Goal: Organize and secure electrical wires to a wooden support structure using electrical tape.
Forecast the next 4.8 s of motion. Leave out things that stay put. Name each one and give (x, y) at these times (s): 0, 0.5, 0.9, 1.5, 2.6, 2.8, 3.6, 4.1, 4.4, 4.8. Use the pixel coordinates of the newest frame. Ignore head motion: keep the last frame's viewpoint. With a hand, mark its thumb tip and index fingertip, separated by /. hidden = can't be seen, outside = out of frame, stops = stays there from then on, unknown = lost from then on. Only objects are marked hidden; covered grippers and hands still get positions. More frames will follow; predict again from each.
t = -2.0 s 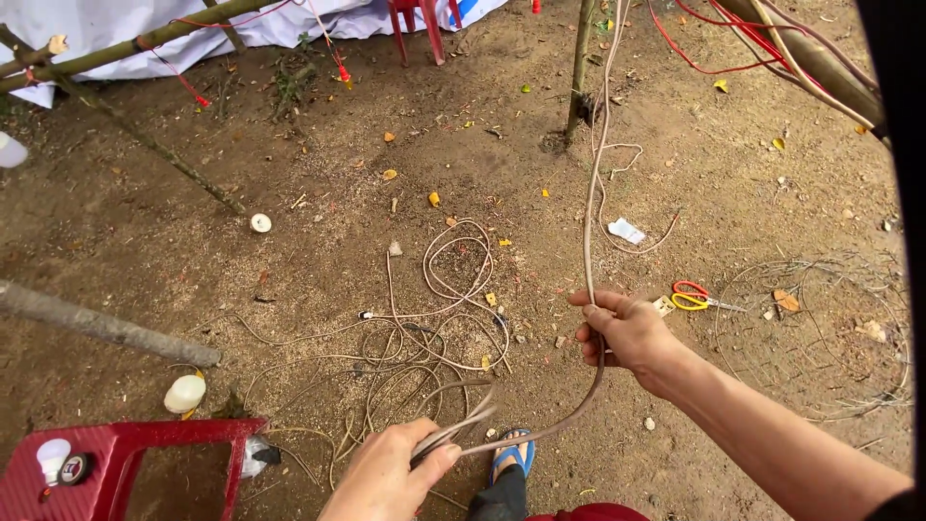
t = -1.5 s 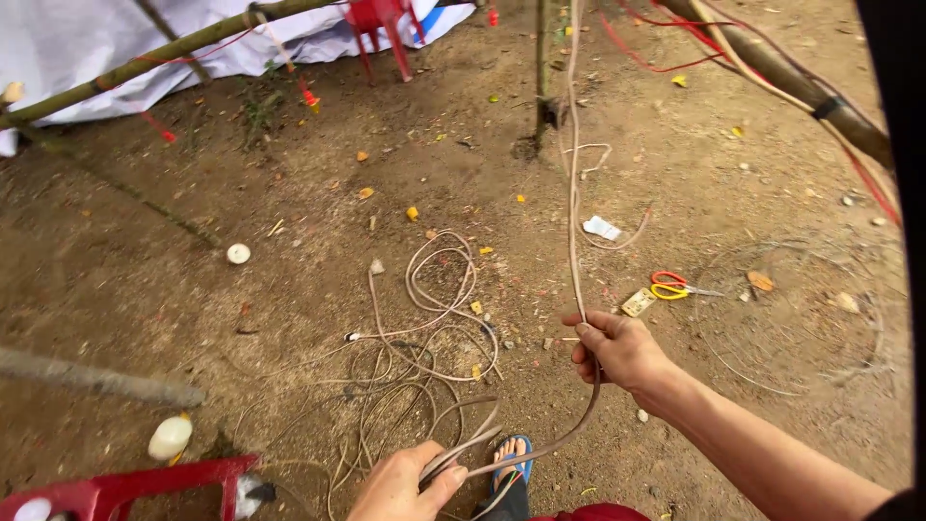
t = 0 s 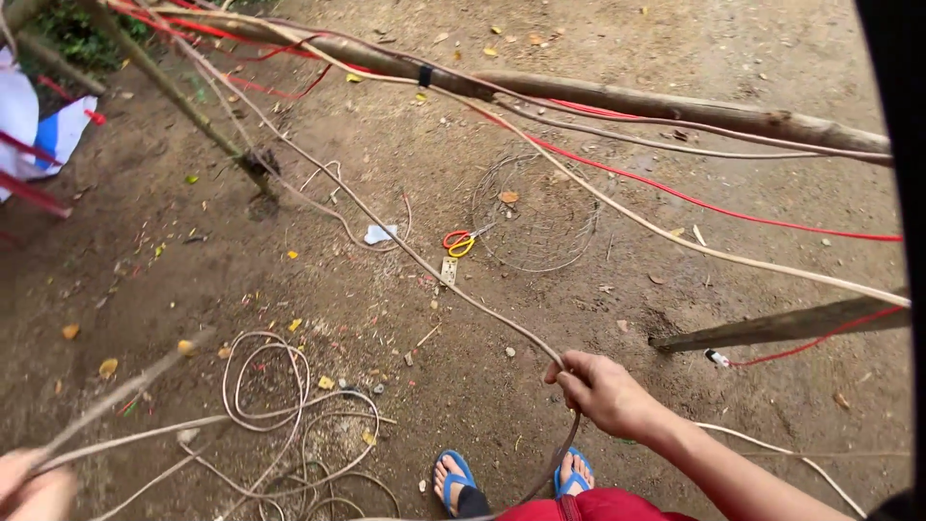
long beige electrical cable: (558, 365) (516, 378) (473, 396) (401, 453) outside outside outside outside outside outside
left hand: (2, 428)/outside (443, 355)/(457, 343) (439, 357)/(457, 343) (417, 454)/(431, 432) outside outside outside outside outside outside
right hand: (560, 377)/(550, 386) (547, 406)/(542, 417) (539, 426)/(541, 432) (555, 437)/(540, 437) outside outside outside outside/(476, 520) outside/(482, 511) outside/(479, 519)

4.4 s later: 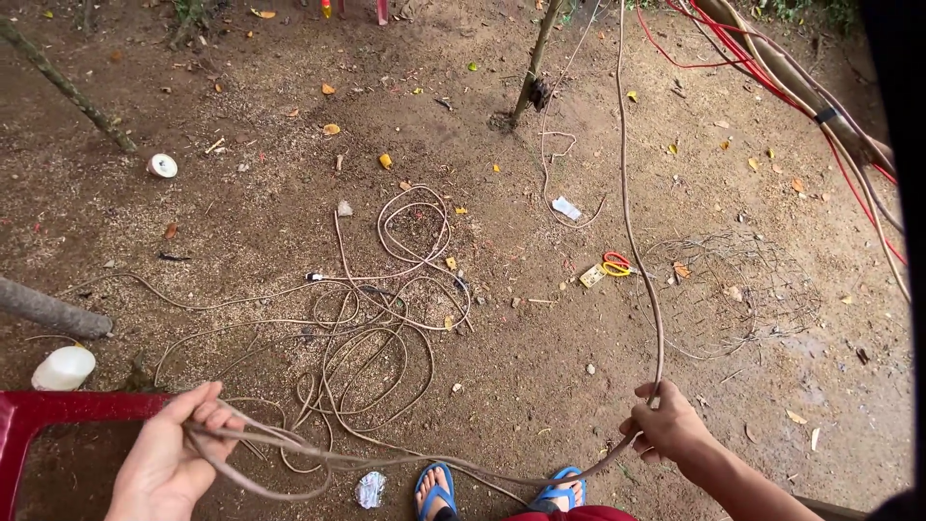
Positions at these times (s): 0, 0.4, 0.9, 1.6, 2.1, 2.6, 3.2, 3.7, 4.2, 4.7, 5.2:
long beige electrical cable: (625, 441) (618, 450) (639, 464) (690, 458) (698, 479) (625, 398) (434, 398) (359, 400) (363, 406) (412, 274) (412, 274)
left hand: (204, 385)/(219, 389) (180, 404)/(193, 386) (218, 440)/(249, 414) (52, 449)/(75, 412) (89, 378)/(111, 362) (394, 397)/(407, 365) (429, 460)/(423, 436) (331, 475)/(333, 472) (339, 479)/(336, 469) (440, 283)/(433, 280) (389, 322)/(389, 323)
right hand: (638, 409)/(638, 395) (634, 411)/(630, 398) (649, 421)/(640, 415) (694, 407)/(688, 407) (692, 420)/(687, 425) (596, 417)/(586, 419) (549, 442)/(533, 432) (674, 449)/(670, 457) (574, 274)/(568, 286) (600, 284)/(595, 294) (586, 267)/(584, 280)

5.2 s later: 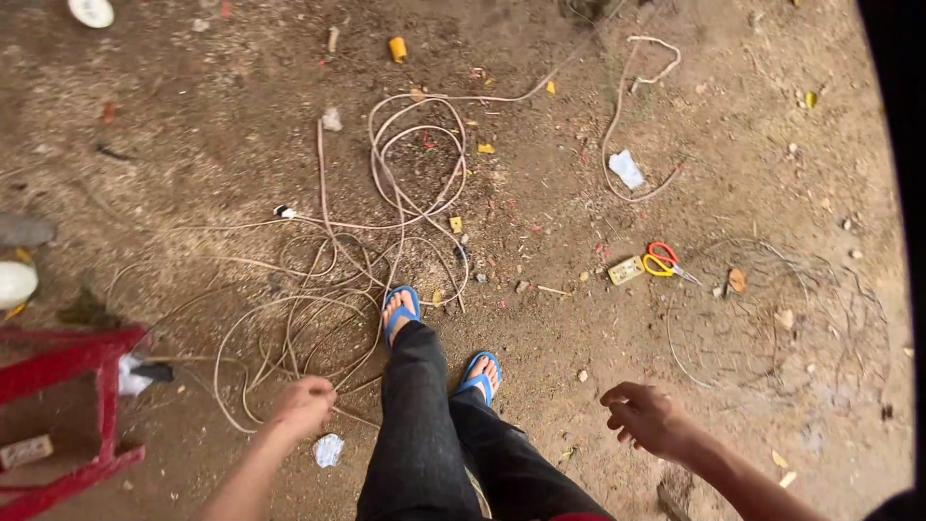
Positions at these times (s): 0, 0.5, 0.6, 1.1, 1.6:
looped pinkish cable with white plug: (422, 195) (422, 195) (422, 195) (420, 217) (409, 253)
left hand: (331, 401)/(335, 389) (364, 254)/(375, 254) (391, 237)/(392, 246) (426, 239)/(418, 227) (418, 269)/(408, 288)
right hand: (609, 401)/(600, 404) (599, 451)/(583, 456) (607, 486)/(594, 492) outside (579, 497)/(571, 507)

